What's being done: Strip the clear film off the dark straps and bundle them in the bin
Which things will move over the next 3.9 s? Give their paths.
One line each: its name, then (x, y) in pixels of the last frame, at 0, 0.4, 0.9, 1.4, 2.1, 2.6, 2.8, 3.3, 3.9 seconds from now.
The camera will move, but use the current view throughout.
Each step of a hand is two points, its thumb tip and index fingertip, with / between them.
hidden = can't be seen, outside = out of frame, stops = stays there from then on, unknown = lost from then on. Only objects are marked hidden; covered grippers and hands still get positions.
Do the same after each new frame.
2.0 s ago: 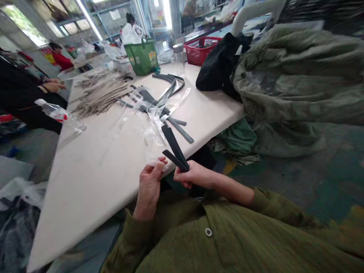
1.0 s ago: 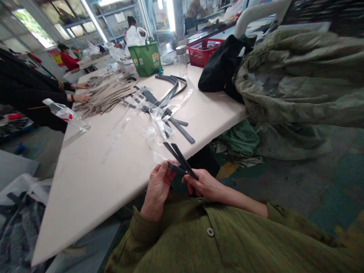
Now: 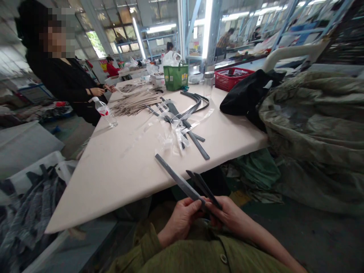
dark flat strap: (188, 190) (187, 190) (177, 183) (175, 188) (181, 190) (180, 186) (178, 183) (175, 178) (175, 183)
dark flat strap: (205, 191) (211, 200) (202, 195) (207, 197) (212, 205) (213, 205) (215, 202) (227, 179) (223, 195)
dark flat strap: (209, 193) (216, 202) (206, 196) (212, 199) (216, 207) (217, 206) (221, 205) (232, 177) (231, 197)
clear plastic film sleeve: (160, 157) (154, 157) (150, 151) (98, 206) (142, 159) (155, 165) (161, 169) (162, 166) (174, 181)
left hand: (199, 199)/(203, 198) (196, 197)/(200, 197) (174, 176)/(170, 165) (183, 190)/(184, 189) (202, 206)/(202, 205) (206, 207)/(206, 207) (199, 199)/(200, 197) (194, 193)/(194, 187) (163, 166)/(168, 164)
right hand: (206, 203)/(211, 217) (213, 212)/(222, 224) (197, 200)/(202, 211) (208, 205)/(216, 218) (210, 210)/(217, 221) (211, 212)/(216, 221) (214, 213)/(220, 224) (215, 187)/(207, 188) (211, 209)/(207, 213)

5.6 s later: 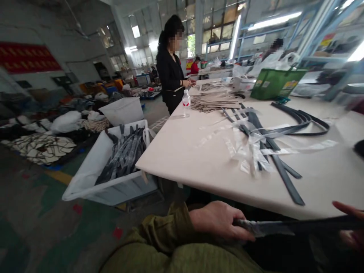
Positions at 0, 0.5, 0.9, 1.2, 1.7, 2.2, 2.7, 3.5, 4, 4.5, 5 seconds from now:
dark flat strap: (279, 227) (139, 167) (131, 158) (127, 153) hidden hidden hidden hidden hidden hidden hidden
dark flat strap: hidden hidden hidden (263, 214) (236, 197) (241, 200) (255, 187) (237, 160) (265, 201) (255, 204) (248, 196)
dark flat strap: hidden hidden hidden (269, 218) (242, 199) (256, 207) (267, 192) (239, 161) (276, 211) (259, 212) (259, 210)
clear plastic film sleeve: (267, 227) (139, 167) (131, 158) (127, 153) hidden hidden hidden hidden hidden hidden hidden
clear plastic film sleeve: (209, 137) (209, 137) (209, 137) (209, 137) (209, 137) (214, 137) (223, 150) (239, 166) (237, 151) (249, 150) (252, 155)
left hand: (253, 240)/(245, 235) (141, 178)/(144, 155) unknown

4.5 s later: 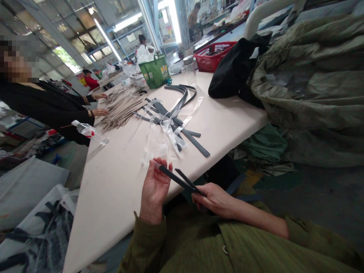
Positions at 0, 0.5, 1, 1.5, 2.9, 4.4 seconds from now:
dark flat strap: (187, 187) (180, 184) (181, 188) (184, 192) (185, 187) (181, 219)
dark flat strap: (193, 187) (192, 186) (199, 188) (208, 190) (230, 198) (251, 198)
clear plastic film sleeve: (155, 149) (158, 153) (151, 157) (146, 165) (157, 171) (182, 218)
left hand: (153, 163)/(155, 160) (172, 174)/(174, 175) (186, 188)/(190, 187) (198, 193)/(203, 192) (204, 192)/(210, 191) (130, 155)/(132, 150)
right hand: (191, 195)/(196, 207) (188, 193)/(189, 203) (193, 196)/(198, 207) (202, 199)/(211, 210) (223, 206)/(232, 215) (242, 215)/(239, 223)

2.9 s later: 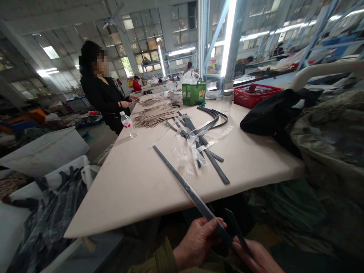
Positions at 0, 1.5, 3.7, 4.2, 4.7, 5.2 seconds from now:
dark flat strap: (199, 203) (193, 230) outside (22, 234) (10, 219) hidden
dark flat strap: (242, 239) (271, 247) hidden hidden (211, 192) (208, 220)
clear plastic film sleeve: (177, 176) (193, 230) outside (22, 234) (10, 219) hidden
left hand: (216, 218)/(221, 220) (156, 153)/(160, 150) outside (15, 206)/outside outside (165, 170)/(167, 167)
right hand: (233, 243)/(239, 262) (257, 261)/(250, 270) unknown

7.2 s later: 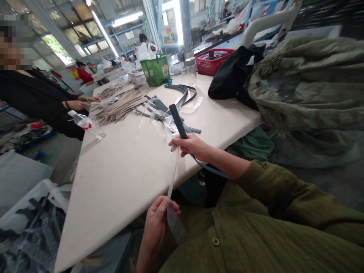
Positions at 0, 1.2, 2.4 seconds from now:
dark flat strap: (187, 142) (167, 129) (185, 180)
clear plastic film sleeve: (173, 173) (174, 161) (161, 170)
left hand: (167, 199)/(172, 205) (194, 190)/(195, 192) (177, 168)/(177, 169)
right hand: (171, 140)/(169, 145) (152, 128)/(152, 132) (183, 187)/(189, 201)

